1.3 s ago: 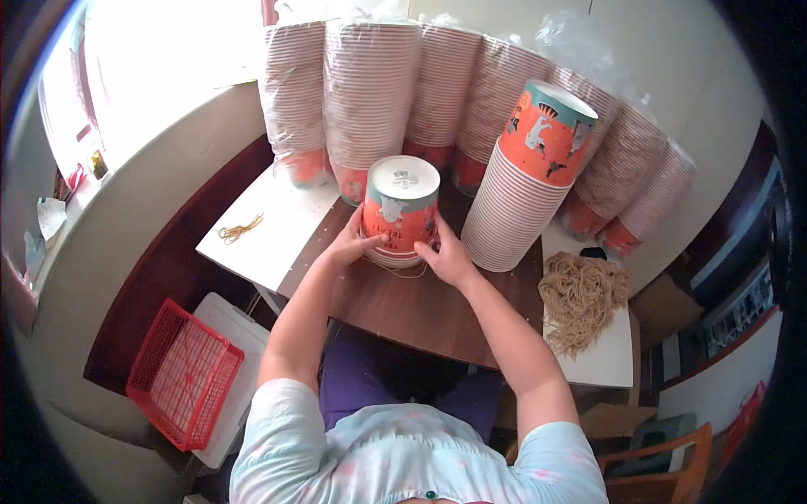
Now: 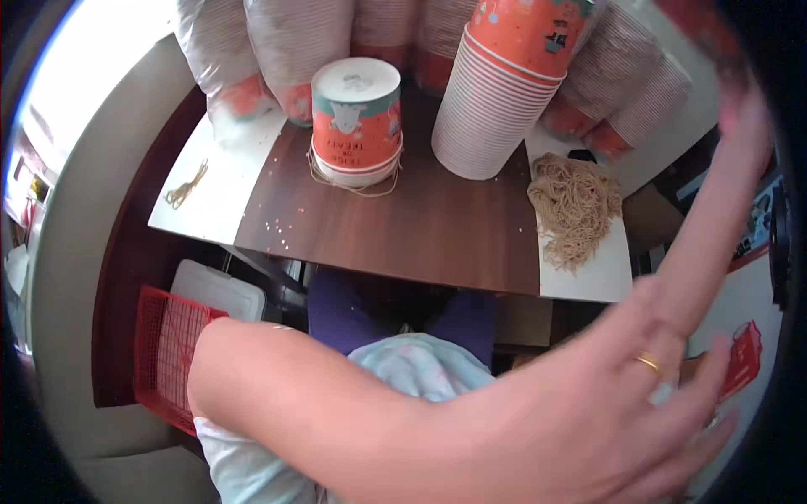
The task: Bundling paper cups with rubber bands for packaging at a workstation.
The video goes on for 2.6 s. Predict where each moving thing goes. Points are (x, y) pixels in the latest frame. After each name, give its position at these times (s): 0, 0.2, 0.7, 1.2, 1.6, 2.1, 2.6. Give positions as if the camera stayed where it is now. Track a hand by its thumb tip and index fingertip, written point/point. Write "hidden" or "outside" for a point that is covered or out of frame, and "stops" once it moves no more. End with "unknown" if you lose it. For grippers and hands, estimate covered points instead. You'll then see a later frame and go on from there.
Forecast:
orange printed paper cup: (516, 116) (514, 132) (446, 196) (462, 177) stops
piece of tan twine: hidden hidden hidden hidden (565, 182) (596, 210) (537, 253)
left hand: (600, 436)/(711, 436) (571, 492)/(669, 480) (420, 261)/(440, 232) (480, 324)/(490, 309) (573, 171)/(561, 145) (491, 227)/(491, 234) (532, 259)/(531, 256)

